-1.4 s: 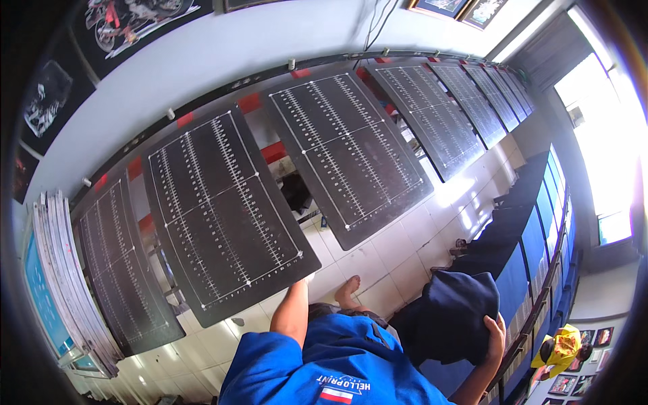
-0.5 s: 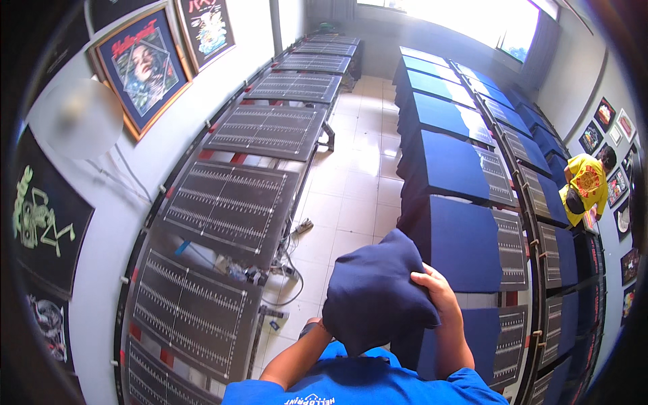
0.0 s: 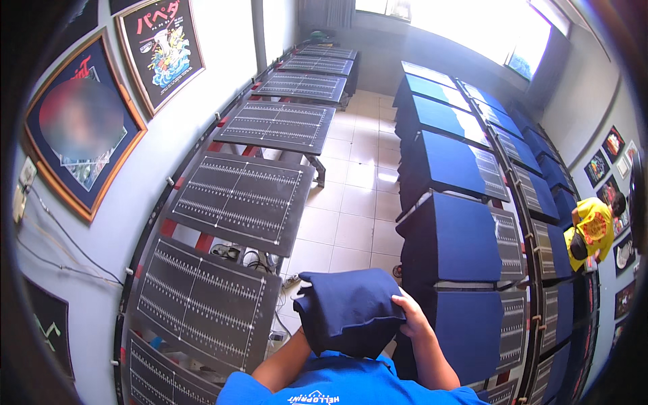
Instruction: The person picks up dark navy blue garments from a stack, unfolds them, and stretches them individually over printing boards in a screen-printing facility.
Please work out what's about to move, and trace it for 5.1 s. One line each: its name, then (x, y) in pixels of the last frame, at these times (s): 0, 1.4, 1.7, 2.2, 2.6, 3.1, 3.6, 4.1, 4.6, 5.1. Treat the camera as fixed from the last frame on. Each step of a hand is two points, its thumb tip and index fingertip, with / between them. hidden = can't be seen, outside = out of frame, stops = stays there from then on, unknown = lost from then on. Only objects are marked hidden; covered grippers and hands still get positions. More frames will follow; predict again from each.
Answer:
stack of folded navy garments: (349, 309) (266, 196) (268, 210) stops
folded navy garment bundle: hidden hidden (275, 153) (346, 92) (364, 73) (339, 51) (315, 52) (321, 69) (321, 64) (322, 64)
left hand: (342, 288)/(357, 286) (267, 201)/(263, 201) (265, 171)/(277, 159) (339, 89)/(350, 93) (355, 77)/(364, 83) (341, 58)/(341, 58) (317, 60)/(309, 62) (326, 77)/(321, 77) (337, 61)/(334, 62) (336, 65)/(333, 65)
right hand: (394, 295)/(385, 281) (282, 182)/(282, 180) (303, 153)/(299, 153) (364, 83)/(358, 84) (366, 73)/(367, 74) (348, 62)/(341, 53) (335, 52)/(331, 53) (341, 68)/(340, 71) (340, 64)/(339, 65) (331, 62)/(332, 65)

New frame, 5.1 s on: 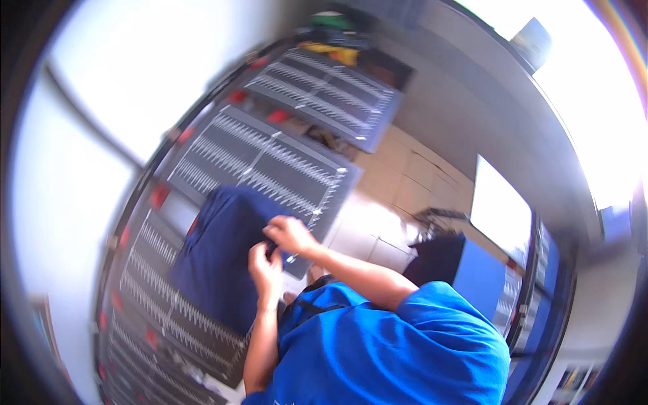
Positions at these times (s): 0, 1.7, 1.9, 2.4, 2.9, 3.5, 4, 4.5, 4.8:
folded navy garment bundle: (231, 253) (235, 254) (227, 260) (201, 332) stops
single navy garment: hidden hidden hidden hidden hidden outside (180, 404) (185, 400) (187, 399)
left hand: (274, 249)/(268, 245) (222, 312)/(218, 311) (204, 311)/(200, 299) (194, 394)/(189, 389) outside outside outside outside outside
right hand: (267, 232)/(271, 230) (286, 225)/(292, 204) (275, 224)/(277, 220) (243, 299)/(241, 294) (199, 315)/(192, 304) outside (188, 394)/(185, 391) (195, 393)/(191, 384) (199, 390)/(192, 383)

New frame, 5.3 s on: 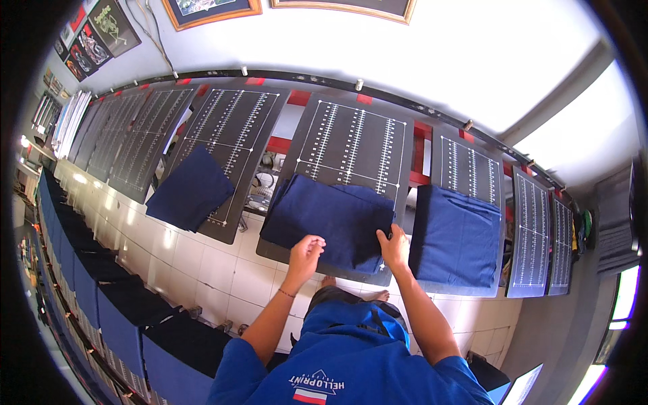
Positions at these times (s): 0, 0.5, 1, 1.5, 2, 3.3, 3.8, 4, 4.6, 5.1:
single navy garment: (329, 221) (335, 224) (361, 218) (392, 222) (449, 217) (552, 355) (567, 330) (571, 335) (569, 358) (564, 381)
left hand: (319, 243)/(322, 242) (292, 183)/(286, 182) (368, 245)/(370, 243) (313, 197)/(312, 195) (195, 83)/(197, 80) (565, 345)/(568, 342) (574, 326)/(575, 322) (576, 325)/(577, 323) (587, 342)/(588, 345) (572, 373)/(572, 374)
right hand: (381, 231)/(390, 230) (385, 238)/(393, 228) (376, 244)/(373, 242) (456, 225)/(444, 218) (582, 235)/(575, 225) (551, 347)/(547, 345) (554, 337)/(552, 338) (520, 382)/(518, 385) (511, 384)/(507, 385) (563, 374)/(560, 381)

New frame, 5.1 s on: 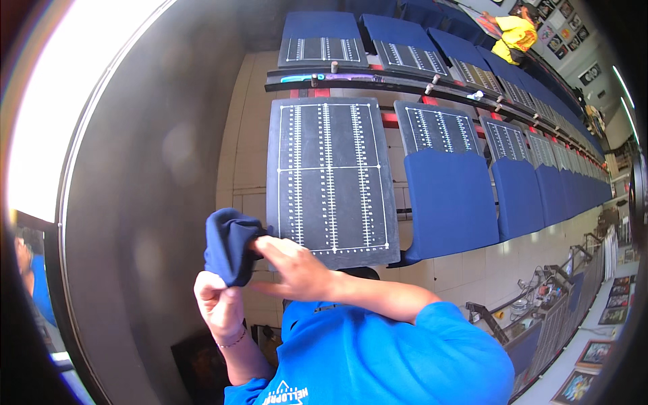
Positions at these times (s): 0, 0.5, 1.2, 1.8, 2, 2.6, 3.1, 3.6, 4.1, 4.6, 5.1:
single navy garment: (232, 246) (185, 203) (262, 115) (300, 179) (327, 207) (332, 199) (335, 187) (334, 204) (333, 212) (331, 205) (329, 206)
left hand: (229, 292)/(219, 287) (199, 237)/(171, 200) (80, 97)/(81, 80) (87, 214)/(83, 202) (169, 272)/(166, 261) (246, 299)/(244, 284) (268, 244)/(284, 246) (259, 289)/(260, 286) (266, 301)/(265, 299) (254, 240)/(269, 239) (248, 253)/(257, 252)
right hand: (258, 280)/(249, 246) (178, 204)/(172, 215) outside (576, 133)/(555, 120) (499, 199)/(495, 194) (429, 251)/(435, 249) (396, 250)/(388, 253) (410, 288)/(413, 286) (404, 295)/(407, 293) (404, 234)/(394, 236) (401, 252)/(398, 247)

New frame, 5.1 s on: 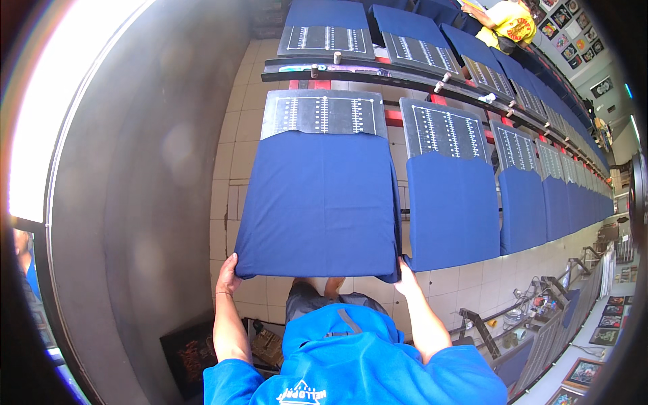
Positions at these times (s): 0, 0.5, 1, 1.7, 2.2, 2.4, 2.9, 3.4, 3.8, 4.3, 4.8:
single navy garment: (322, 206) (327, 218) (328, 216) (321, 210) (320, 209) (323, 206) (324, 217) (324, 218) (324, 218) (325, 217) (323, 213)
left hand: (236, 252)/(246, 250) (246, 259)/(253, 263) (256, 166)/(270, 172) (243, 160)/(243, 165) (245, 162)/(244, 167) (298, 171)/(297, 157) (255, 224)/(270, 230) (249, 237)/(260, 237) (253, 181)/(265, 183) (256, 183)/(264, 185) (247, 189)/(261, 190)
right hand: (396, 258)/(393, 253) (407, 256)/(401, 255) (404, 163)/(400, 163) (397, 159)/(400, 161) (393, 155)/(399, 154) (349, 181)/(351, 162) (394, 225)/(385, 233) (395, 242)/(386, 245) (390, 186)/(380, 191) (398, 180)/(389, 185) (283, 177)/(287, 152)

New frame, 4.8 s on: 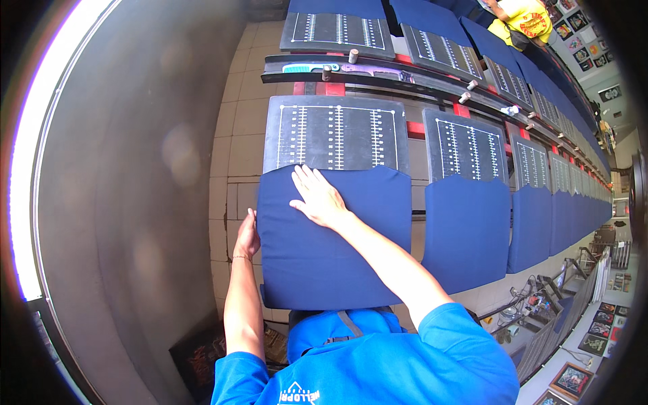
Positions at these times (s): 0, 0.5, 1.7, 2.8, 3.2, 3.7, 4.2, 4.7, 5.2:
left hand: (251, 208)/(266, 208) (256, 261)/(267, 263) (376, 175)/(378, 163) (401, 203)/(401, 180) (404, 188)/(393, 161) (293, 211)/(275, 193) (247, 268)/(257, 266) (249, 268)/(257, 265) (250, 182)/(259, 181)
right hand: (292, 203)/(295, 173) (293, 199)/(294, 168) (421, 187)/(423, 187) (419, 181)/(423, 180) (404, 276)/(389, 274) (402, 281)/(392, 278) (408, 286)/(396, 282) (406, 287)/(398, 284) (410, 198)/(398, 202)

